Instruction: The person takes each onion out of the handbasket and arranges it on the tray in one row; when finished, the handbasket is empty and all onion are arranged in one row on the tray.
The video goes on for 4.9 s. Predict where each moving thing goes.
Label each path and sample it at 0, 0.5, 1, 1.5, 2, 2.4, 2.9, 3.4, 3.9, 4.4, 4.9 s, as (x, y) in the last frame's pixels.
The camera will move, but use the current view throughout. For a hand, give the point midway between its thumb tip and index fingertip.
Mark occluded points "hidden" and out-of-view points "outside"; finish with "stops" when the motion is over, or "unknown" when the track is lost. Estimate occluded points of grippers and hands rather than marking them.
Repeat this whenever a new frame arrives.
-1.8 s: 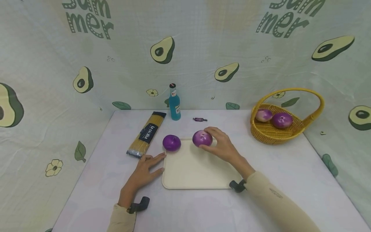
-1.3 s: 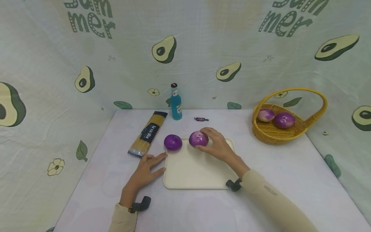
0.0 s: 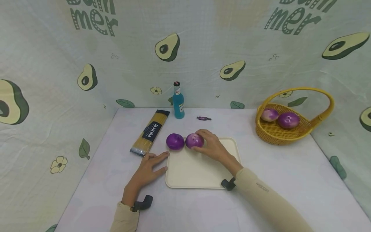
right hand: (194, 142) (193, 142) (197, 141) (210, 138) (229, 133) (243, 130) (261, 127) (271, 123) (280, 121) (289, 121) (292, 120)

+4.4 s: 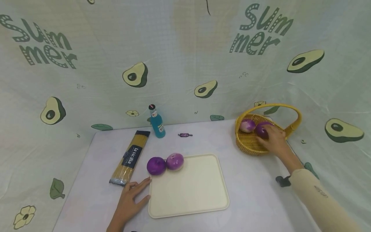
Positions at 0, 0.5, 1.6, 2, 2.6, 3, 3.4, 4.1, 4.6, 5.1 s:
round purple onion: (264, 130) (264, 130) (263, 130) (263, 130) (263, 131) (263, 133) (261, 134) (258, 136) (256, 137) (250, 140)
right hand: (264, 132) (267, 131) (270, 130) (269, 131) (268, 131) (268, 133) (267, 135) (264, 137) (261, 139) (255, 141)

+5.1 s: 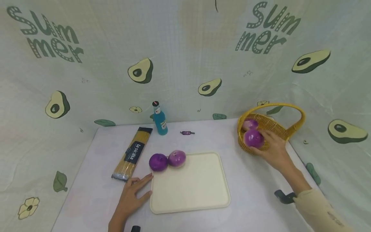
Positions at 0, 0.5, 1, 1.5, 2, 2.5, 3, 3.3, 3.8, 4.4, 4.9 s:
round purple onion: (253, 139) (249, 142) (245, 143) (239, 145) (234, 147) (229, 150) (223, 151) (220, 152) (216, 153) (212, 155) (208, 156)
right hand: (258, 140) (254, 145) (249, 146) (244, 148) (239, 150) (234, 152) (227, 154) (224, 155) (220, 156) (214, 157) (210, 159)

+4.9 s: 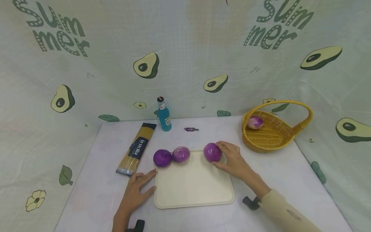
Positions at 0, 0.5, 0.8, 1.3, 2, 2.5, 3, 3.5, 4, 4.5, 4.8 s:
round purple onion: (213, 153) (209, 154) (207, 154) (205, 154) (201, 153) (200, 153) stops
right hand: (215, 156) (212, 156) (209, 156) (207, 157) (204, 156) (202, 156) (201, 155) (201, 156) (205, 153) (219, 146) (229, 141)

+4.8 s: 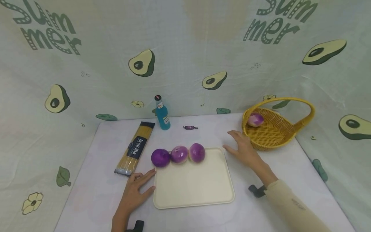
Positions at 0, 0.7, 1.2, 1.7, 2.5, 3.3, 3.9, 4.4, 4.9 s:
purple and white onion: (256, 120) (256, 120) (256, 120) (256, 120) (256, 120) (257, 122) (259, 125) (260, 127) (261, 129)
right hand: (228, 140) (248, 130) (257, 123) (261, 121) (260, 119) (262, 120) (266, 125) (267, 127) (268, 130)

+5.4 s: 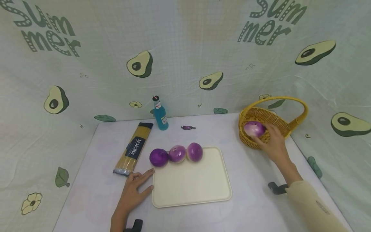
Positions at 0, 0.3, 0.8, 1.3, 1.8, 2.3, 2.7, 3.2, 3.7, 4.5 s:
purple and white onion: (254, 130) (254, 130) (253, 131) (250, 131) (248, 132) (245, 133) (243, 134) (240, 135) (237, 137) (234, 139)
right hand: (262, 131) (262, 132) (260, 133) (258, 134) (255, 135) (252, 137) (249, 137) (247, 139) (244, 140) (240, 143)

